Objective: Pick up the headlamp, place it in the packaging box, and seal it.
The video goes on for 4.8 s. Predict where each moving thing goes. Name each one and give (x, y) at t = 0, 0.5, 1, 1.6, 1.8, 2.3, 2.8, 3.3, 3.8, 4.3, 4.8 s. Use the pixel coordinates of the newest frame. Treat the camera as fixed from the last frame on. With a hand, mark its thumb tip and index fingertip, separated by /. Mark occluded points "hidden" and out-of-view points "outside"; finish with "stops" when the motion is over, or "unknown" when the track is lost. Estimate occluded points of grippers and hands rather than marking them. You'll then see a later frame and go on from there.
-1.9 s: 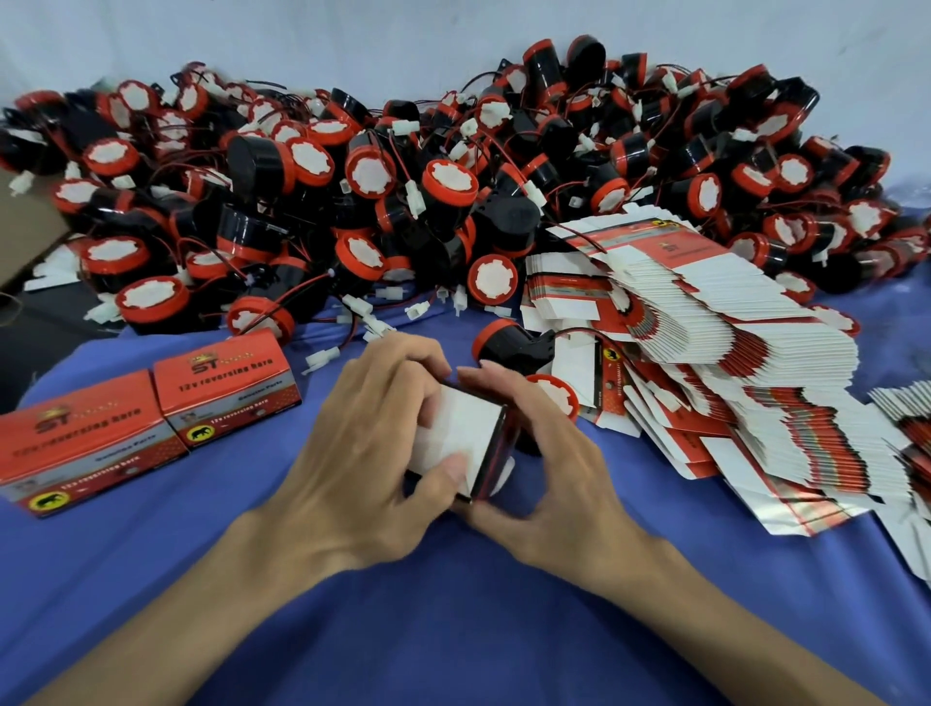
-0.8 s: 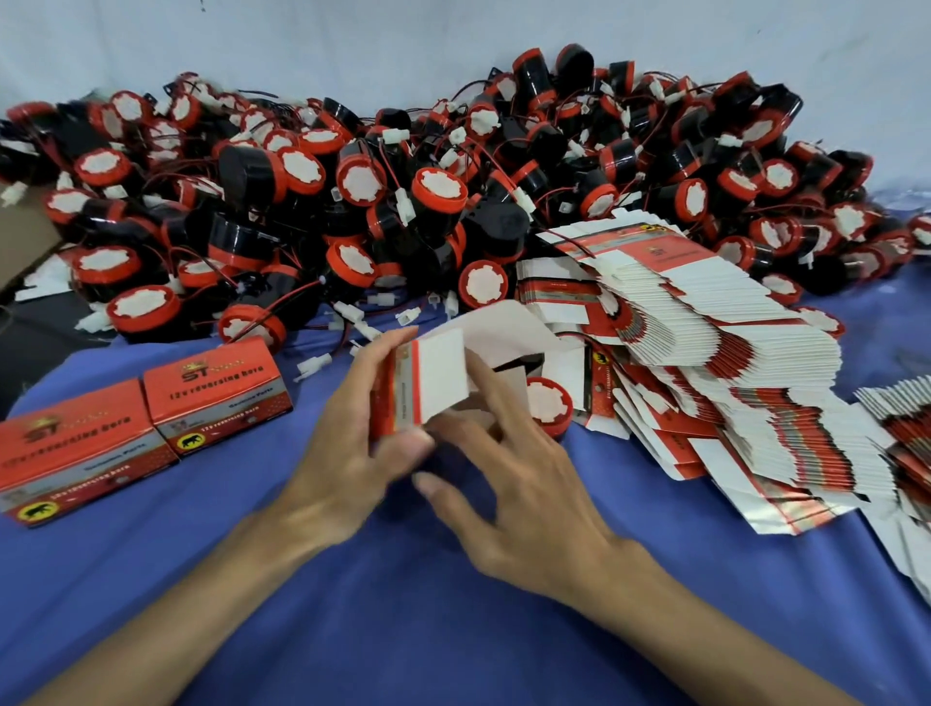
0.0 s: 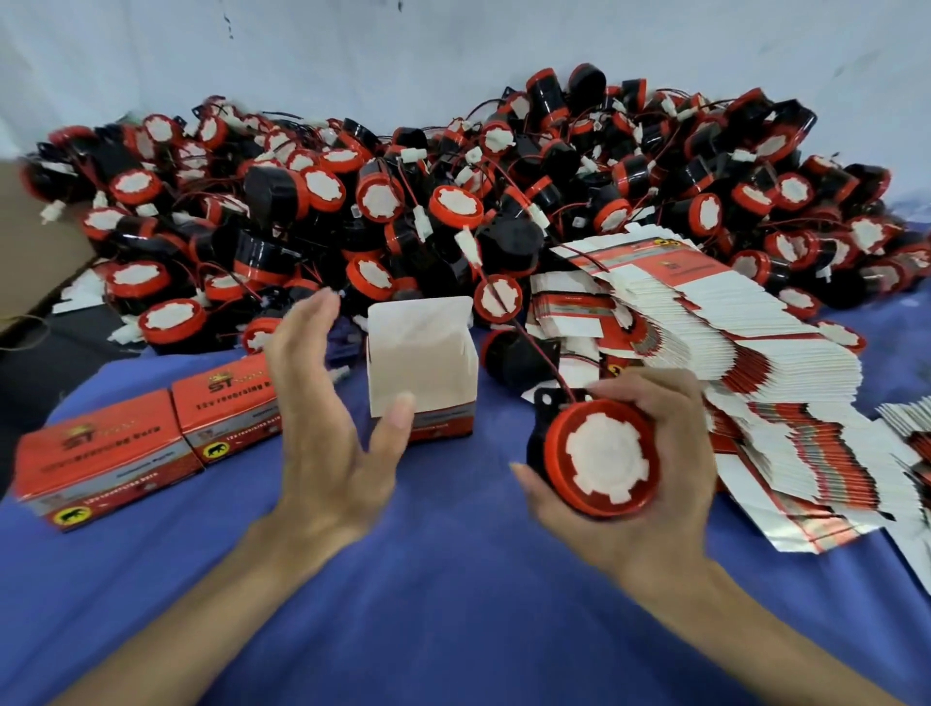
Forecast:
red and black headlamp: (596, 454) (503, 485) (478, 459) (483, 424) (499, 425) (473, 433) (453, 419) (477, 447) (470, 449) (497, 504) (481, 498)
left hand: (417, 371)/(352, 297) (564, 551)/(475, 378) (494, 488)/(500, 390) (474, 440)/(509, 392) (479, 407)/(518, 394) (518, 500)/(514, 405) (511, 468)/(491, 397) (507, 512)/(489, 381) (505, 504)/(505, 436) (530, 597)/(530, 421) (503, 604)/(499, 397)
right hand: (518, 453)/(601, 378) (499, 533)/(488, 423) (465, 524)/(520, 367) (489, 483)/(538, 377) (504, 473)/(536, 378) (523, 465)/(521, 382) (519, 436)/(520, 413) (505, 486)/(514, 384) (487, 530)/(496, 389) (510, 569)/(470, 448) (484, 584)/(452, 454)

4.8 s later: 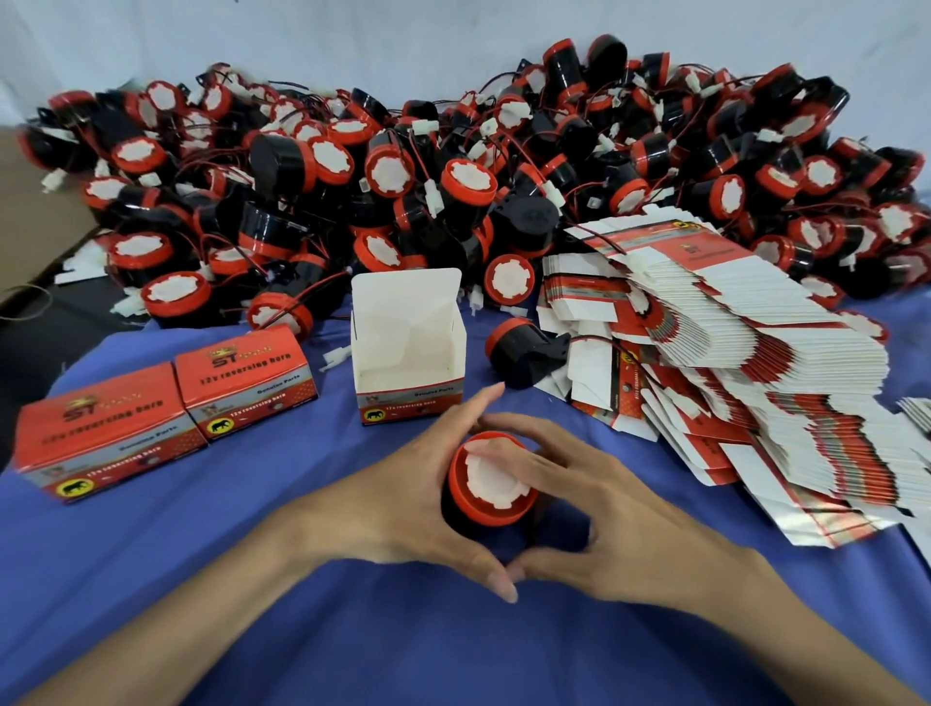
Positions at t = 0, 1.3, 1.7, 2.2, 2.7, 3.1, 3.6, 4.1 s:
red and white packaging box: (409, 349) (409, 349) (406, 388) (445, 379) (447, 373) (443, 387) (450, 392) (451, 394)
red and black headlamp: (490, 482) (448, 418) (431, 338) (449, 332) (449, 361) stops
left hand: (510, 589)/(510, 380) (369, 315)/(361, 289) (372, 303)/(390, 337) (419, 337)/(398, 328) (415, 367)/(398, 331) (410, 362)/(418, 322) (437, 354)/(421, 317) (434, 353)/(419, 311)
right hand: (491, 568)/(462, 436) (445, 461)/(426, 343) (440, 375)/(402, 287) (460, 355)/(419, 293) (465, 343)/(445, 272) (466, 356)/(490, 254) (486, 357)/(484, 334) (486, 366)/(476, 334)

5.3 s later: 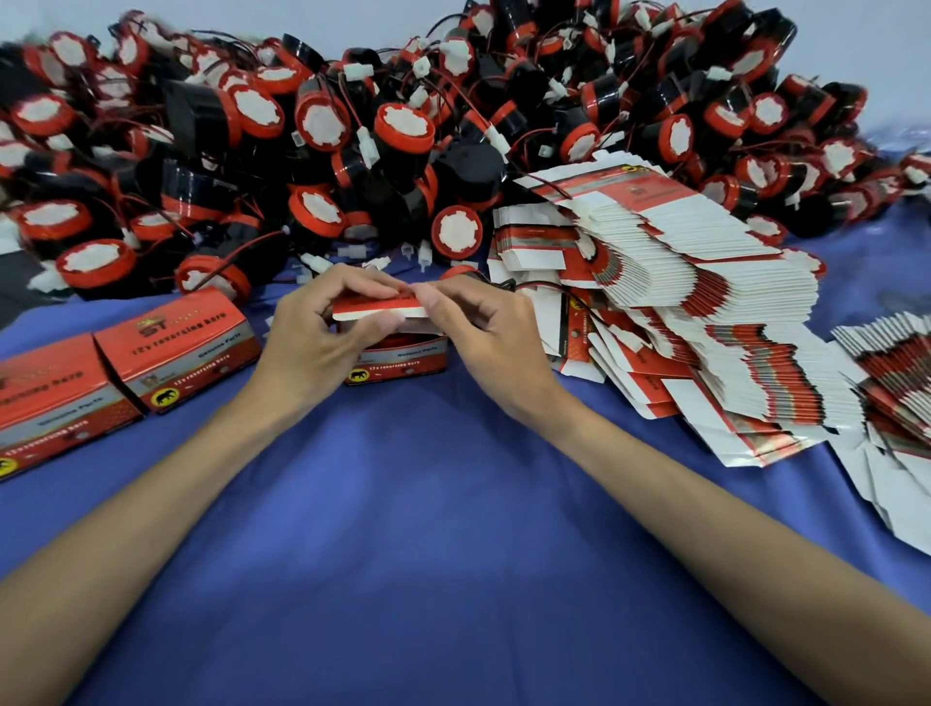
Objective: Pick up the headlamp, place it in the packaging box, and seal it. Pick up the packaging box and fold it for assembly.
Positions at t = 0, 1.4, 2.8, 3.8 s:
red and white packaging box: (393, 342) (400, 340) (213, 338) (215, 339)
red and white packaging box: hidden hidden (619, 200) (425, 284)
left hand: (400, 309)/(398, 288) (406, 340)/(418, 286) (366, 328)/(359, 313) (340, 258)/(342, 238)
right hand: (429, 289)/(412, 295) (425, 329)/(420, 312) (598, 229)/(600, 205) (482, 235)/(476, 236)

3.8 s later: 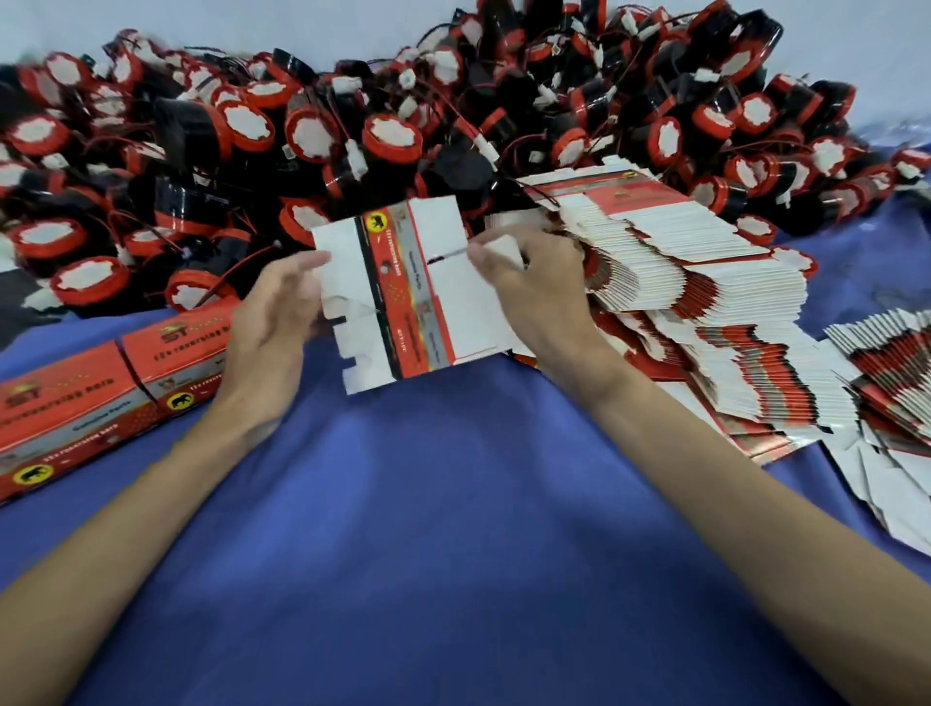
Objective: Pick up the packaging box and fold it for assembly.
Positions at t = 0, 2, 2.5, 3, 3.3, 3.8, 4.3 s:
red and white packaging box: (415, 294) (433, 313) (450, 367) (446, 393) (436, 373) (440, 380) (445, 392)
right hand: (470, 245)/(464, 246) (377, 348)/(463, 221) (481, 349)/(505, 283) (485, 333)/(533, 260) (495, 339)/(484, 285) (492, 346)/(498, 310) (488, 341)/(511, 286)

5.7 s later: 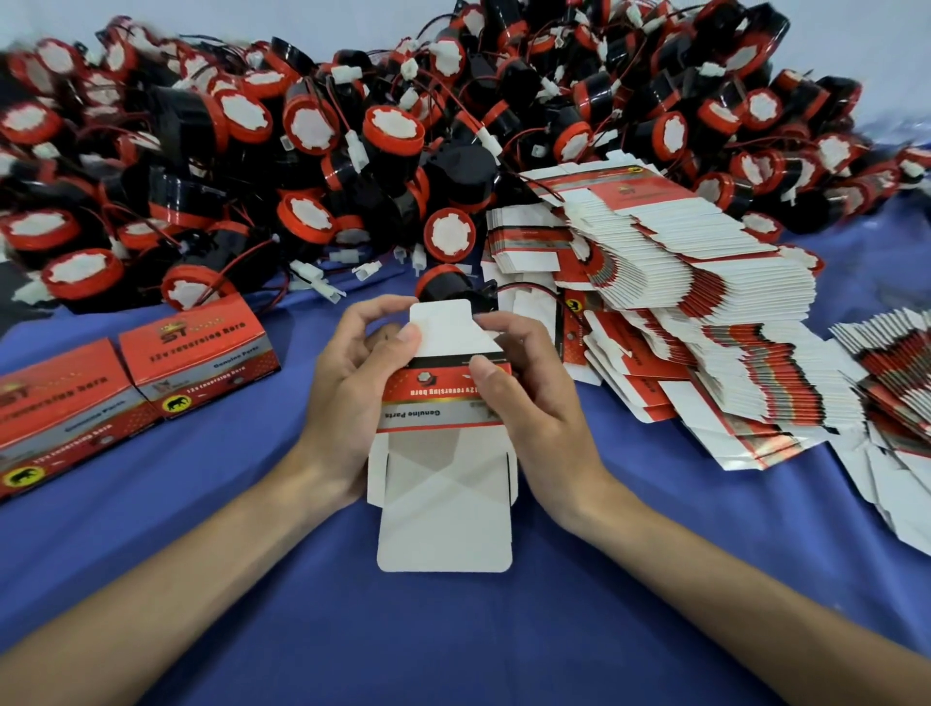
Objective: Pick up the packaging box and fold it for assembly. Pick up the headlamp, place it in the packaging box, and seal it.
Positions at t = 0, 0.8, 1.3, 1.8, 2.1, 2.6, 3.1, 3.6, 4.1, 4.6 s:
red and white packaging box: (444, 408) (461, 358) (448, 363) (437, 372) (437, 371) (451, 365) (459, 376) (448, 370) (441, 341) (386, 307)
left hand: (417, 329)/(421, 303) (461, 377)/(454, 326) (453, 374)/(424, 342) (444, 358)/(446, 378) (468, 363)/(414, 308) (440, 355)/(439, 315) (455, 372)/(443, 319) (446, 365)/(428, 309) (435, 353)/(424, 312) (410, 321)/(373, 256)
right hand: (476, 359)/(468, 326) (519, 348)/(460, 337) (487, 360)/(499, 353) (481, 361)/(461, 382) (480, 354)/(493, 355) (483, 349)/(470, 297) (479, 364)/(477, 298) (474, 360)/(479, 291) (485, 361)/(506, 282) (456, 308)/(436, 281)

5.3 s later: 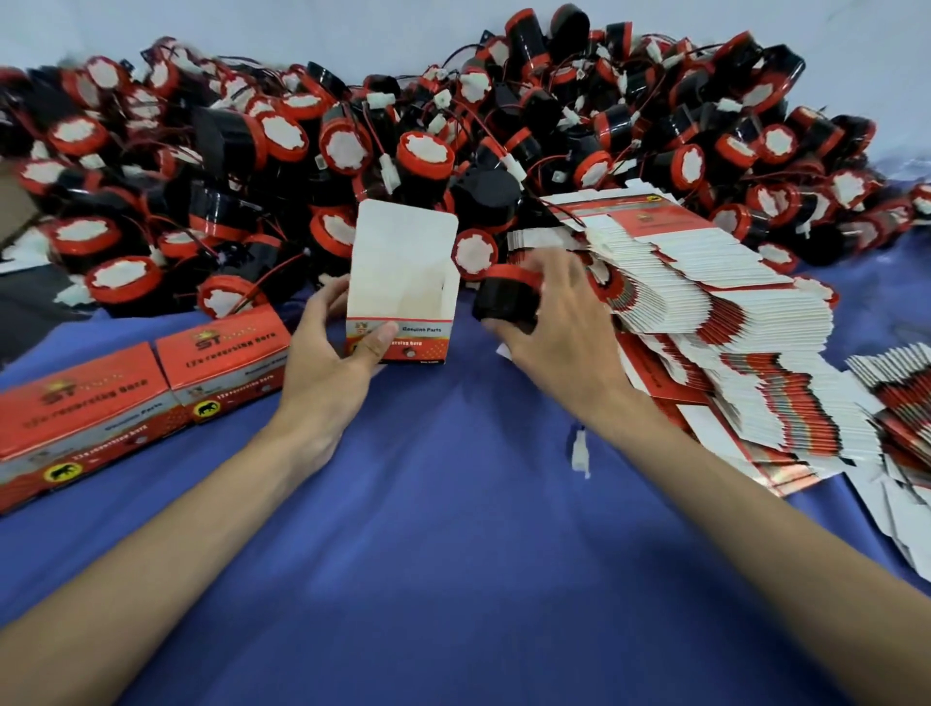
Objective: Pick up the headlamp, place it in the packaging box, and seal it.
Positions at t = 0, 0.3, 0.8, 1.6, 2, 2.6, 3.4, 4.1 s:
red and black headlamp: (509, 296) (488, 422) (468, 386) (468, 393) (462, 358) (498, 410) (507, 398) (506, 407)
left hand: (393, 319)/(357, 272) (405, 326)/(347, 267) (507, 432)/(476, 342) (509, 440)/(484, 350) (501, 384)/(477, 339) (487, 411)/(503, 386) (475, 376)/(489, 371) (467, 372)/(455, 369)
right hand: (489, 315)/(525, 265) (514, 429)/(474, 386) (510, 410)/(519, 303) (489, 408)/(487, 363) (498, 427)/(496, 380) (469, 457)/(460, 376) (495, 420)/(488, 337) (478, 445)/(476, 345)

